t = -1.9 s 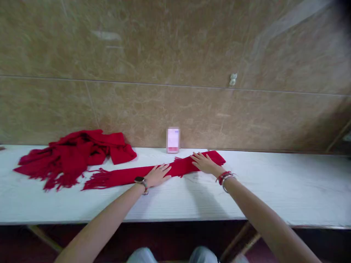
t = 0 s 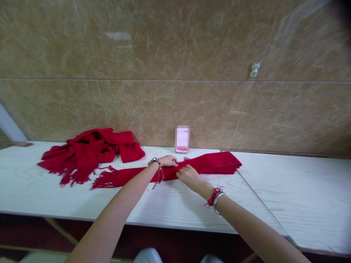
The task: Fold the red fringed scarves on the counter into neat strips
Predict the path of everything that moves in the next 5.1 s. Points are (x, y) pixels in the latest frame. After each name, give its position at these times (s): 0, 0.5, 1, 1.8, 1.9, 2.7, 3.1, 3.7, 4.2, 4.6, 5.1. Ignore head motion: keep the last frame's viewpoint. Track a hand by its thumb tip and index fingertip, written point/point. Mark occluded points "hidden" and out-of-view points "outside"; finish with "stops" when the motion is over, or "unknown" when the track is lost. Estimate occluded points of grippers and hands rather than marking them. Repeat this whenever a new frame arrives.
red fringed scarf: (178, 169) (177, 170) (175, 170) (212, 156) (217, 163) (219, 162) (216, 162) (217, 164) (219, 162) (219, 166) (216, 163)
left hand: (178, 167)/(177, 166) (176, 166)/(176, 167) (176, 165)/(175, 165) (224, 131)/(224, 130) (233, 148)/(230, 140) (212, 162)/(221, 155) (212, 167)/(216, 159) (216, 163)/(216, 156) (215, 163)/(216, 156) (227, 160)/(229, 153) (217, 157)/(215, 151)
right hand: (181, 176)/(179, 177) (179, 173)/(178, 174) (181, 172)/(180, 173) (236, 144)/(223, 136) (241, 155)/(229, 147) (241, 160)/(229, 154) (240, 165)/(229, 160) (229, 161)/(222, 157) (231, 152)/(231, 148) (236, 159)/(234, 151) (227, 155)/(222, 154)

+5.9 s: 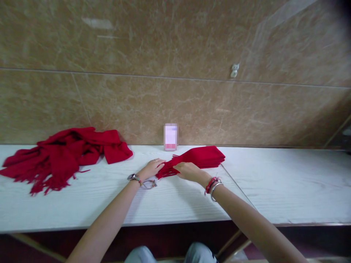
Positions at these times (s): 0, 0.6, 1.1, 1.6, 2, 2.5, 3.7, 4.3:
red fringed scarf: (189, 159) (195, 157) (195, 156) (198, 156) (201, 147) (209, 152) (208, 156) (208, 156)
left hand: (164, 164)/(167, 163) (170, 170)/(170, 159) (164, 163)/(169, 160) (164, 158)/(167, 154) (192, 126)/(188, 114) (201, 156)/(202, 143) (206, 158)/(205, 150) (205, 157)/(206, 148)
right hand: (178, 172)/(174, 170) (178, 160)/(174, 161) (176, 163)/(172, 159) (178, 157)/(175, 156) (206, 136)/(204, 131) (215, 144)/(211, 141) (220, 155)/(213, 151) (221, 157)/(220, 158)

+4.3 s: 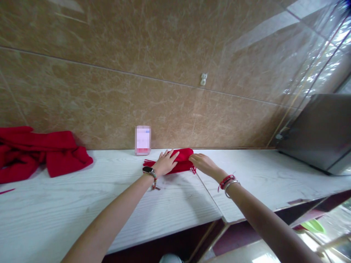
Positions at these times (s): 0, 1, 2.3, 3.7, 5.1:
red fringed scarf: (180, 161) (179, 160) (124, 177) (116, 177) (143, 174)
left hand: (177, 163)/(179, 153) (174, 167)/(177, 158) (118, 189)/(125, 167) (112, 190)/(111, 163) (104, 197)/(113, 168)
right hand: (192, 162)/(191, 163) (195, 161)/(190, 160) (127, 172)/(127, 164) (125, 164)/(125, 163) (184, 164)/(184, 164)

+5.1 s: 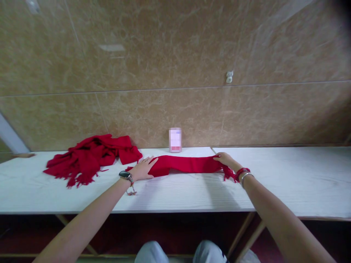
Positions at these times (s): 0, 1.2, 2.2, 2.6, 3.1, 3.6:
red fringed scarf: (178, 164) (169, 164) (166, 165) stops
left hand: (154, 178)/(157, 159) (157, 165)/(160, 155) (203, 174)/(206, 168) (200, 173)/(199, 168) (196, 169)/(198, 170) (198, 173)/(198, 174)
right hand: (214, 158)/(214, 159) (219, 160)/(216, 158) (236, 164)/(230, 164) (211, 171)/(206, 168) (216, 168)/(212, 170) (217, 174)/(212, 174)

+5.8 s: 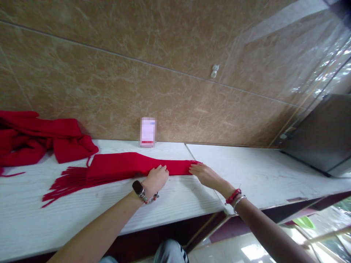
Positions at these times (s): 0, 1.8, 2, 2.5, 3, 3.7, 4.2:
red fringed scarf: (132, 164) (137, 167) (137, 168) (139, 158) (133, 173) (129, 170) (129, 169)
right hand: (195, 172)/(186, 171) (176, 170)/(173, 166) (178, 168)/(174, 167) (182, 156)/(180, 156) (189, 178)/(179, 175) (191, 173)/(185, 166) (187, 166)/(181, 166)

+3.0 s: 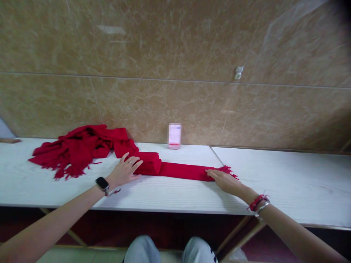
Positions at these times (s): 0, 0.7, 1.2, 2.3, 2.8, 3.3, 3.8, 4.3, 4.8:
left hand: (139, 173)/(143, 163) (181, 174)/(184, 167) (179, 173)/(183, 166) (179, 172)/(183, 166) (180, 172)/(183, 166) (180, 173)/(183, 166) (180, 172)/(183, 166) (179, 174)/(182, 166) (168, 163)/(173, 157)
right hand: (215, 177)/(205, 174) (218, 174)/(211, 167) (213, 167)/(207, 166) (228, 172)/(224, 173) (229, 169)/(222, 168) (241, 167)/(235, 167) (237, 169)/(234, 171) (218, 168)/(213, 165) (190, 163)/(187, 159)

